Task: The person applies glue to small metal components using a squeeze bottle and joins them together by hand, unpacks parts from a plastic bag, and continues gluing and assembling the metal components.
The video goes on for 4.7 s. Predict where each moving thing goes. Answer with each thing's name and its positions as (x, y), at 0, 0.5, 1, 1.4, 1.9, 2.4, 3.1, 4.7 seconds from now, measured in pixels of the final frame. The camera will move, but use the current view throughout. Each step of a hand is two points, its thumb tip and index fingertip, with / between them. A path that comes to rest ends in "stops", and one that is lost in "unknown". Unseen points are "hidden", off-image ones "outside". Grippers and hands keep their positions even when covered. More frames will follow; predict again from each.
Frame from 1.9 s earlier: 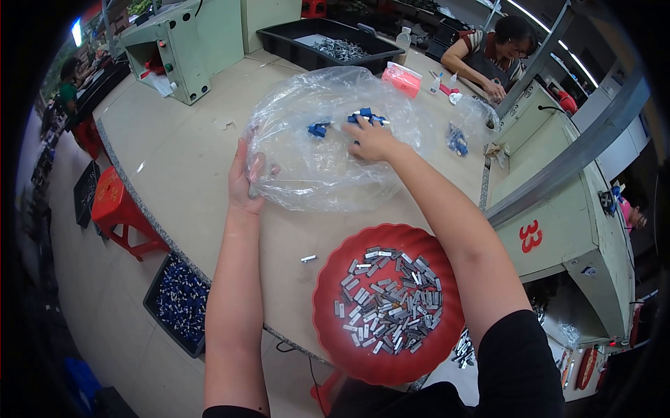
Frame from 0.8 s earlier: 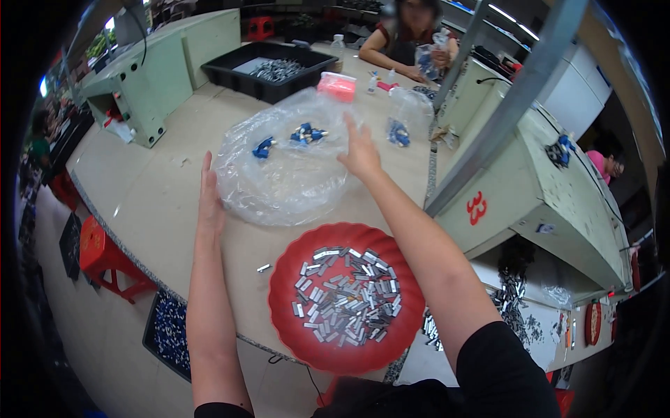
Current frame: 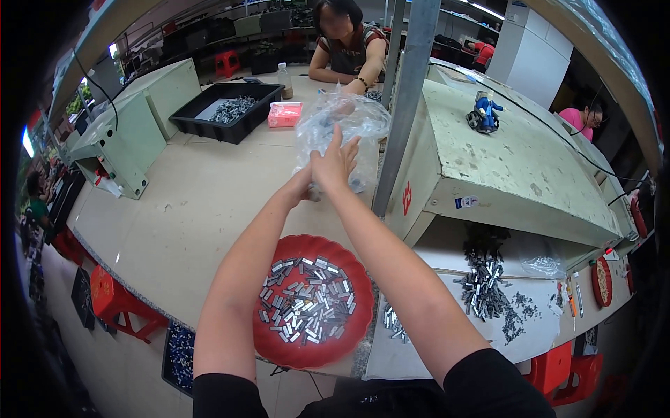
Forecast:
large clear plastic bag with blue parts: (340, 136) (370, 165) (370, 165) (370, 165) (370, 165) (370, 165) hidden hidden
translucent glue squeeze bottle: hidden (475, 341) (475, 341) (475, 341) (475, 341) (475, 341) (491, 358) (511, 370)
rectangular metal sleeve: hidden hidden hidden hidden hidden hidden (461, 312) (473, 356)
left hand: (321, 157)/(325, 167) (320, 149)/(318, 159) (373, 363)/(419, 333) outside/(480, 382) outside/(446, 398) (446, 326)/(453, 322) (458, 318)/(455, 314) (472, 360)/(476, 352)
right hand: (313, 155)/(339, 126) (331, 365)/(316, 353) unknown

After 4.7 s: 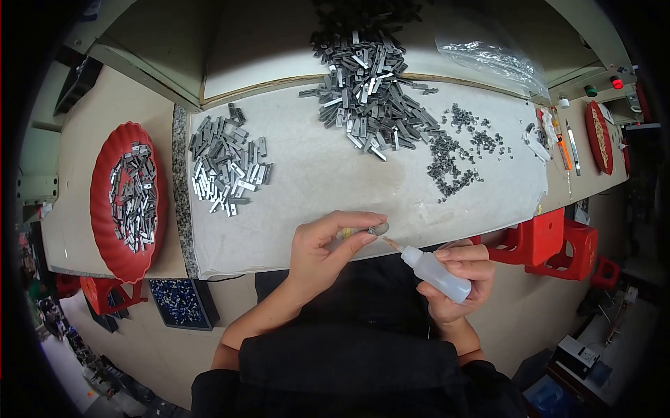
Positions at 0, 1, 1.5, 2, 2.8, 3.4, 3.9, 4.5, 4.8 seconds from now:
translucent glue squeeze bottle: (438, 275) (495, 203) (485, 181) (480, 177) (481, 180) (428, 235) (424, 235) (421, 233) (417, 237)
rectangular metal sleeve: (368, 230) (362, 230) (363, 231) (365, 233) (367, 233) (386, 229) stops
right hand: (407, 286)/(450, 268) (473, 195)/(486, 187) (471, 177)/(475, 170) (469, 177)/(475, 170) (467, 182)/(473, 174) (403, 240)/(404, 227) (405, 241)/(407, 226) (403, 238)/(404, 225) (400, 238)/(401, 223)

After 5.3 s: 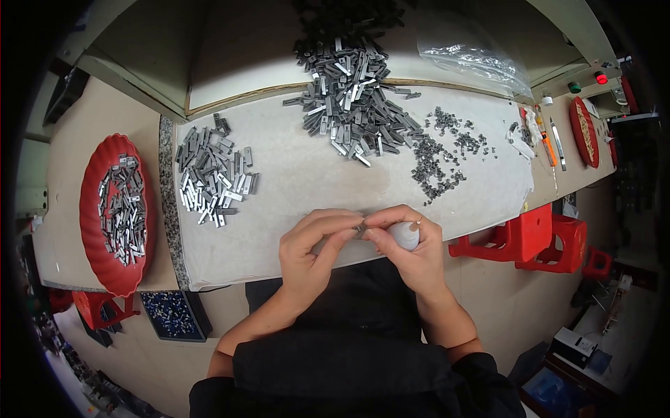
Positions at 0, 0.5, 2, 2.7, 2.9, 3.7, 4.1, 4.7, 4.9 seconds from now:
translucent glue squeeze bottle: (405, 235) (408, 236) (385, 238) (439, 241) (442, 242) (445, 249) (440, 246) (475, 254) (467, 251)
rectangular metal sleeve: (358, 228) (367, 230) (355, 227) hidden hidden hidden (286, 161) stops
rectangular metal sleeve: hidden hidden hidden hidden hidden hidden (355, 228) (368, 221) (368, 221)
left hand: (350, 231)/(355, 220) (351, 237)/(356, 226) (346, 232)/(352, 224) (284, 194)/(291, 176) (349, 173)/(361, 158) (304, 190)/(310, 176) (344, 230)/(351, 209) (365, 226)/(367, 213) (367, 228)/(370, 214)
right hand: (369, 235)/(370, 223) (369, 232)/(368, 227) (362, 234)/(369, 227) (409, 235)/(414, 222) (415, 234)/(420, 222) (418, 245)/(432, 221) (429, 259)/(429, 227) (468, 267)/(483, 239) (461, 265)/(475, 239)

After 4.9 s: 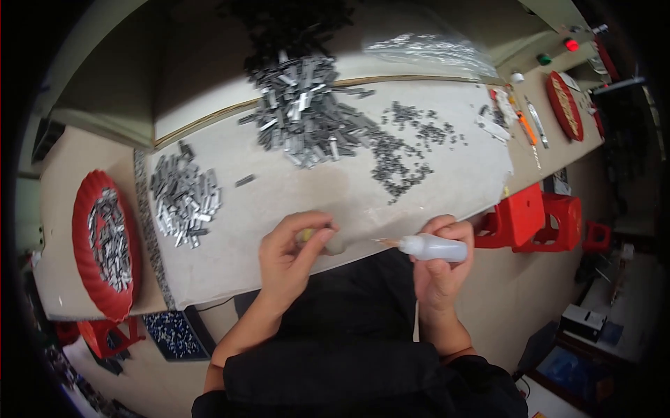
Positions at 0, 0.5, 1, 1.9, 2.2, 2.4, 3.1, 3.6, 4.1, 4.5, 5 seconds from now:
translucent glue squeeze bottle: (433, 248) (504, 156) (494, 107) (408, 216) (397, 220) (391, 223) (382, 228) (381, 231) (450, 183) (468, 165) (466, 167)
rectangular metal sleeve: (330, 229) (326, 229) (330, 230) (357, 215) (343, 220) (343, 221) (336, 224) (338, 220) (334, 210) (339, 197) (339, 197)
rectangular metal sleeve: hidden hidden hidden hidden hidden hidden hidden hidden hidden (319, 212) (314, 241)
left hand: (329, 236)/(331, 221) (324, 236)/(317, 213) (327, 238)/(325, 218) (354, 226)/(356, 207) (335, 225)/(335, 207) (334, 227)/(335, 207) (318, 229)/(327, 210) (326, 224)/(331, 208) (325, 221)/(330, 208) (317, 219)/(321, 202) (310, 244)/(313, 230)
right hand: (426, 263)/(443, 234) (480, 148)/(491, 145) (481, 111)/(490, 105) (366, 214)/(368, 205) (360, 218)/(358, 214) (355, 224)/(352, 220) (347, 229)/(347, 228) (343, 232)/(347, 220) (425, 188)/(437, 163) (453, 168)/(462, 147) (495, 96)/(491, 90)

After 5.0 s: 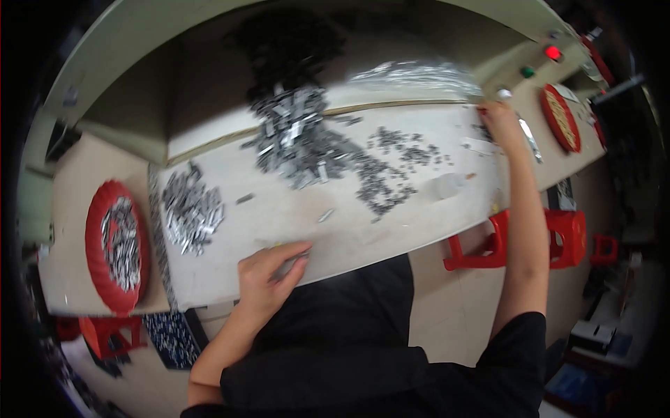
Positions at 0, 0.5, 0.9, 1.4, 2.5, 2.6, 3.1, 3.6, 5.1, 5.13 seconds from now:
crumpled white tissue: (496, 127) (499, 130) (502, 132) (474, 143) stops
right hand: (486, 115)/(482, 108) (498, 116)/(497, 109) (520, 120)/(520, 115) (546, 124)/(546, 119) (320, 261)/(323, 254) (322, 261)/(325, 254) (317, 265)/(320, 259) (322, 261)/(325, 255) (322, 258)/(328, 251) (323, 258)/(329, 251)

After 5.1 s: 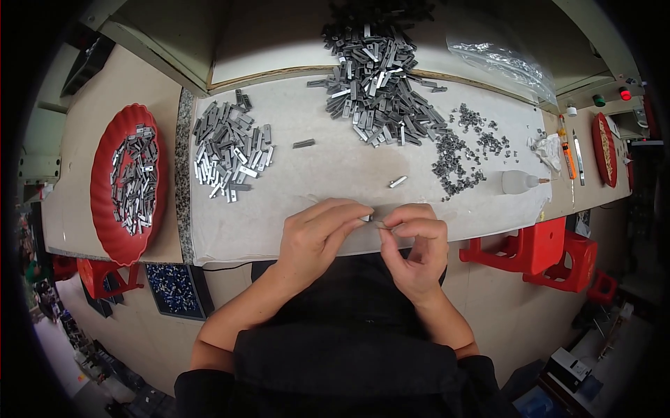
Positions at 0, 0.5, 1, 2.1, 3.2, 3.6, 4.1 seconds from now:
rectangular metal sleeve: (366, 218) (368, 217) (368, 217) (356, 228) (365, 226) (368, 229) (346, 216)
small red square pad: hidden hidden hidden (390, 218) (372, 234) (394, 220) (374, 216)
left hand: (355, 221)/(362, 209) (357, 221)/(364, 209) (359, 222)/(363, 210) (350, 228)/(361, 217) (355, 226)/(364, 215) (356, 228)/(365, 217) (338, 221)/(344, 208)
right hand: (382, 229)/(398, 224) (378, 225)/(390, 221) (377, 227)/(388, 221) (394, 223)/(398, 214) (388, 217)/(407, 211) (391, 218)/(410, 211) (369, 214)/(381, 209)

